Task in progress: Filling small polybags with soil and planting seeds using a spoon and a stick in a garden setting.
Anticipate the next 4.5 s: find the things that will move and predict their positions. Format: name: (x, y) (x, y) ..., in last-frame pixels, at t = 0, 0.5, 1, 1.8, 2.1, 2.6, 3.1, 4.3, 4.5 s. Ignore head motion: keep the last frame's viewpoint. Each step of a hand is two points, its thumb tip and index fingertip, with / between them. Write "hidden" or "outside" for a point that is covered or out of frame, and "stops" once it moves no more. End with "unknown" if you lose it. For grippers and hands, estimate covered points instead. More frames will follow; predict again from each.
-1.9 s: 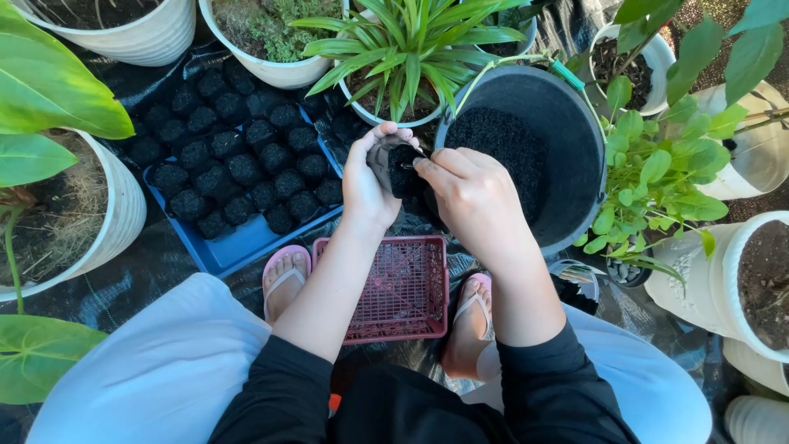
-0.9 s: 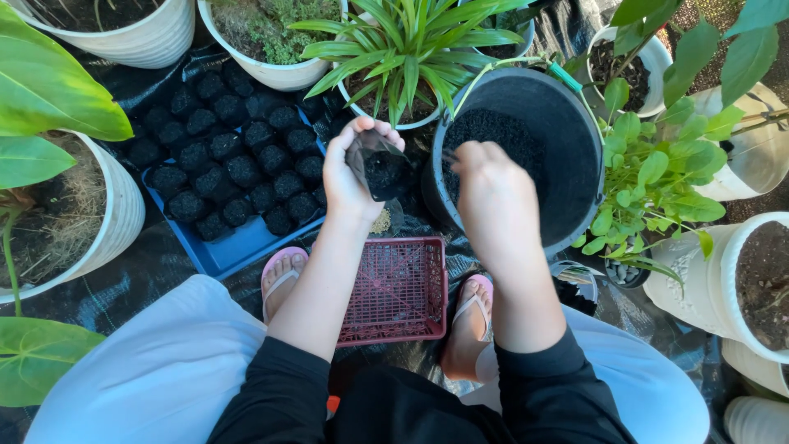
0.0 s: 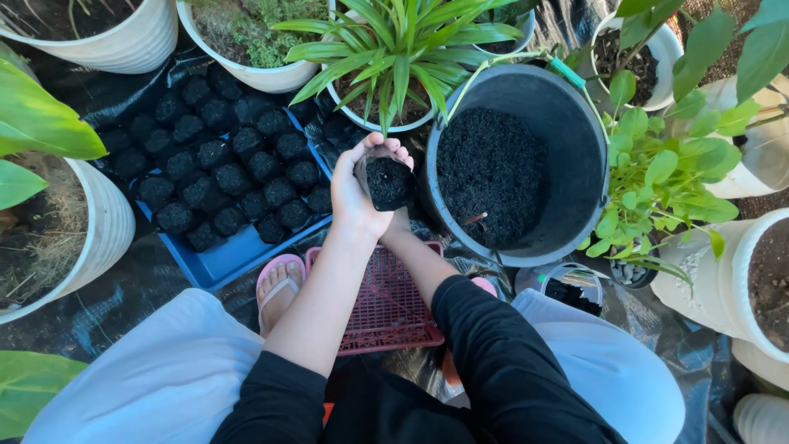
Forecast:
small black polybag of soil: (386, 180) (392, 170) (407, 171) (462, 227) (476, 246) (491, 255) stops
red patterned wooden stick: (475, 220) (475, 220) (475, 220) (721, 202) (730, 340) (664, 368) (676, 365) (695, 369) (680, 348)
left hand: (359, 141)/(378, 135) (367, 136)/(385, 129) (387, 142)/(401, 127) (441, 202)/(453, 193) (457, 217)/(471, 214) (478, 216)/(501, 215) stops
right hand: (373, 198)/(373, 197) (382, 194)/(383, 193) (506, 195)/(502, 181) (770, 182)/(736, 177) (685, 317)/(770, 337) (618, 330)/(631, 337) (622, 334)/(686, 368) (645, 336)/(709, 371) (637, 320)/(659, 328)

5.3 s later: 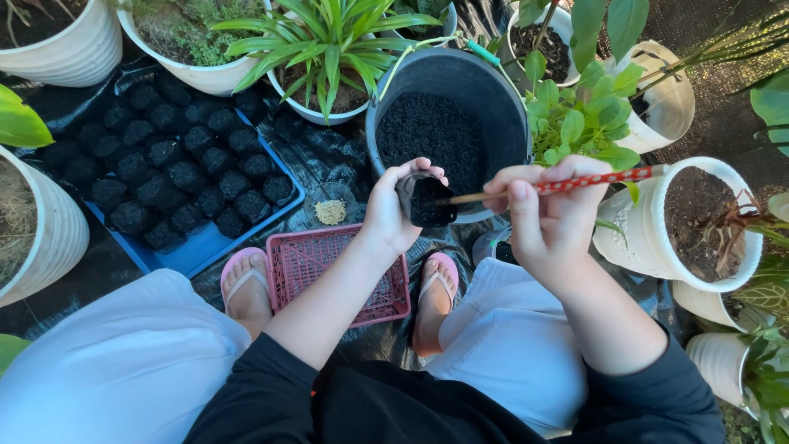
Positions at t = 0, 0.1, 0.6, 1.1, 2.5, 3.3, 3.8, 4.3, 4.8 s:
small black polybag of soil: (425, 200) (425, 200) (422, 198) (412, 188) (416, 192) (418, 196) (417, 194) (370, 164) (365, 160)
red patterned wooden stick: (549, 187) (555, 186) (546, 192) (514, 238) (544, 192) (529, 194) (538, 186) (506, 137) (443, 166)
left hand: (409, 164)/(429, 161) (409, 166)/(428, 162) (406, 166)/(424, 162) (394, 158)/(410, 154) (402, 162)/(418, 157) (405, 163)/(421, 157) (402, 163)/(417, 158) (349, 143)/(362, 132) (344, 131)/(358, 122)
right hand: (518, 180)/(541, 178) (526, 178)/(552, 178) (515, 186)/(541, 186) (467, 215)/(483, 227) (518, 183)/(544, 186) (501, 187)/(526, 187) (516, 179)/(539, 178) (501, 129)/(495, 142) (408, 190)/(405, 192)

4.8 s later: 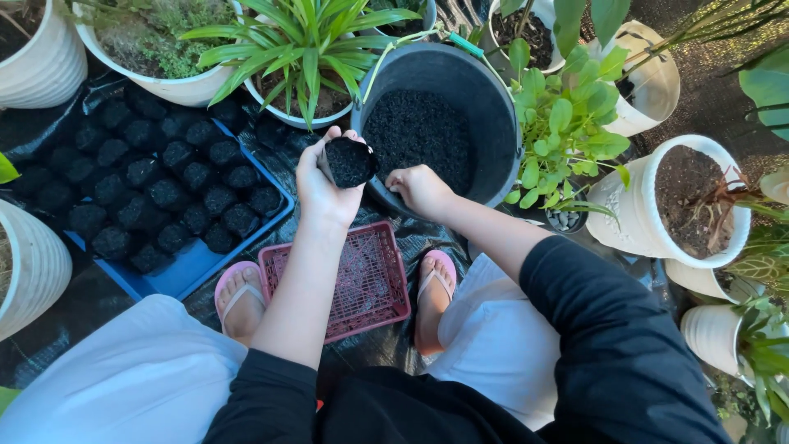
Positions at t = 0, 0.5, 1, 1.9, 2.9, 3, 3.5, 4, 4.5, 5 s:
small black polybag of soil: (346, 162) (346, 165) (351, 167) (373, 179) (380, 160) (385, 164) (391, 170) (390, 169) (364, 162) (348, 156)
red patterned wooden stick: (427, 163) (387, 184) stops
metal spoon: hidden hidden (424, 185) (431, 193) (466, 138) (464, 143) (431, 155) (433, 153) (460, 143) (463, 183)
left hand: (322, 133)/(335, 123) (323, 135)/(337, 126) (329, 139)/(343, 128) (349, 148)/(365, 140) (343, 152)/(357, 141) (349, 155)/(366, 143) (358, 149)/(376, 139) (358, 152)/(376, 143) (330, 147)/(347, 132) (312, 139)/(330, 121)
right hand: (393, 188)/(390, 190) (434, 214)/(430, 207) (445, 187)/(445, 191) (455, 193)/(452, 193) (509, 144)/(498, 148) (504, 149)/(494, 151) (476, 176)/(472, 158) (496, 176)/(479, 157) (511, 157)/(500, 150) (481, 172)/(485, 180)

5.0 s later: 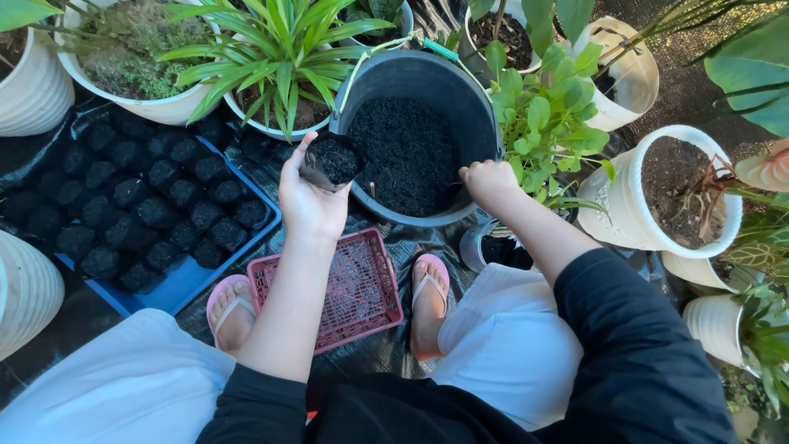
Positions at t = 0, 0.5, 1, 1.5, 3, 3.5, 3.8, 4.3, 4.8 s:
small black polybag of soil: (332, 162) (341, 163) (346, 166) (346, 166) (389, 164) (382, 165) (378, 164) (385, 168) (378, 167)
metal spoon: (452, 184) (428, 193) (416, 197) (429, 203) (423, 138) (418, 141) (425, 140) (418, 151) (425, 166)
left hand: (296, 147)/(312, 128) (307, 147)/(323, 129) (314, 151)/(330, 132) (314, 150)/(329, 131) (348, 150)/(374, 134) (346, 152)/(369, 138) (342, 151)/(365, 134) stops
right hand: (469, 171)/(474, 179) (458, 198)/(443, 193) (439, 196)/(434, 197) (452, 201)/(451, 202) (461, 150)/(467, 156) (474, 152)/(467, 154) (488, 153)/(474, 156) (475, 165)/(462, 164) (493, 166)/(480, 170)

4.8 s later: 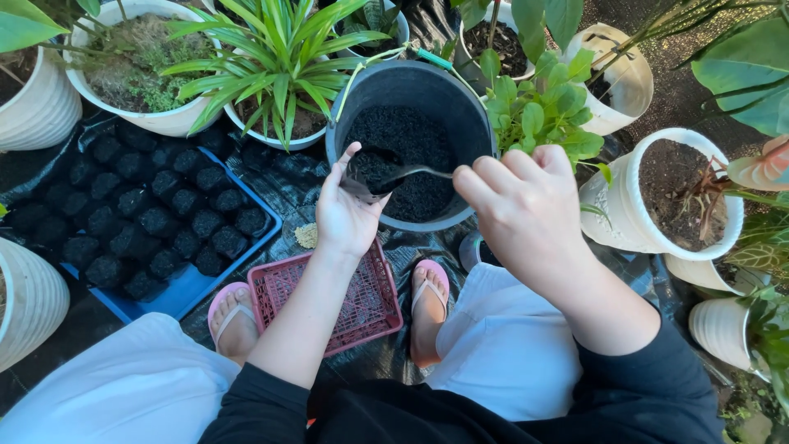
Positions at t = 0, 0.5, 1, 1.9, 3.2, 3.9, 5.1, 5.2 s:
small black polybag of soil: (371, 174) (375, 178) (338, 165) (350, 170) (361, 163) (361, 167) (367, 172) (366, 173)
metal spoon: (413, 171) (408, 168) (428, 153) (416, 203) (393, 137) (404, 142) (388, 160) (388, 156)
left hand: (336, 159)/(359, 139) (340, 165)/(361, 147) (301, 156)/(319, 134) (312, 157)/(330, 135) (326, 154)/(345, 134) (329, 152)/(351, 134) (335, 156)/(358, 138) (335, 155)/(358, 139)
right hand: (480, 171)/(467, 174) (474, 170)/(456, 174) (467, 155)/(461, 161) (436, 203)/(431, 202) (441, 156)/(432, 150) (459, 149)/(446, 149) (444, 179)/(428, 169) (444, 177)/(428, 166)

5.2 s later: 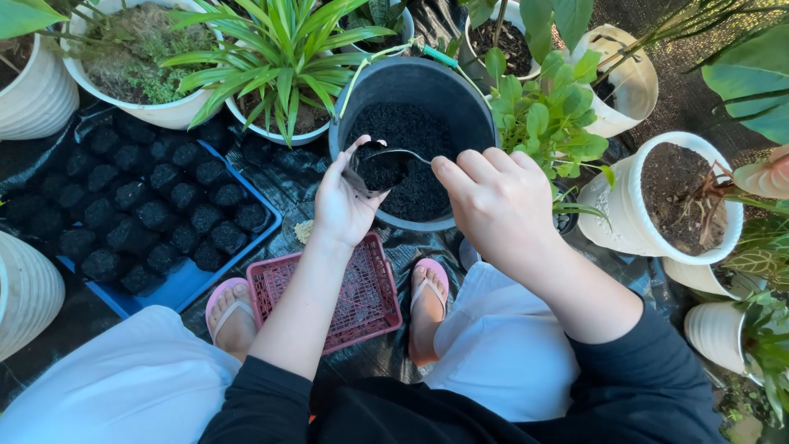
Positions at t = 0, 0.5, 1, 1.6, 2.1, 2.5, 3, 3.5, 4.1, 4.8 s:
small black polybag of soil: (372, 169) (348, 160) (352, 168) (354, 167) (352, 170) (347, 173) (365, 175) (372, 185) (379, 192) (373, 179)
metal spoon: (399, 152) (430, 123) (459, 186) (397, 166) (391, 172) (389, 173) (406, 175) (397, 181) (409, 187) (397, 175)
left hand: (343, 150)/(366, 135) (317, 148)/(333, 127) (312, 149)/(328, 130) (319, 162)/(331, 140) (317, 170)/(329, 145) (311, 179)/(323, 151) (339, 151)/(363, 142) (349, 157)/(374, 153) (360, 159)/(386, 157) (344, 155)/(369, 143)
right hand: (455, 175)/(439, 164) (478, 139)/(470, 137) (474, 175)/(474, 182) (442, 178)/(444, 181) (432, 183)/(430, 193) (430, 187)/(436, 205) (457, 180)/(452, 181) (447, 177)/(443, 183) (473, 163)/(459, 183) (471, 177)/(445, 179)

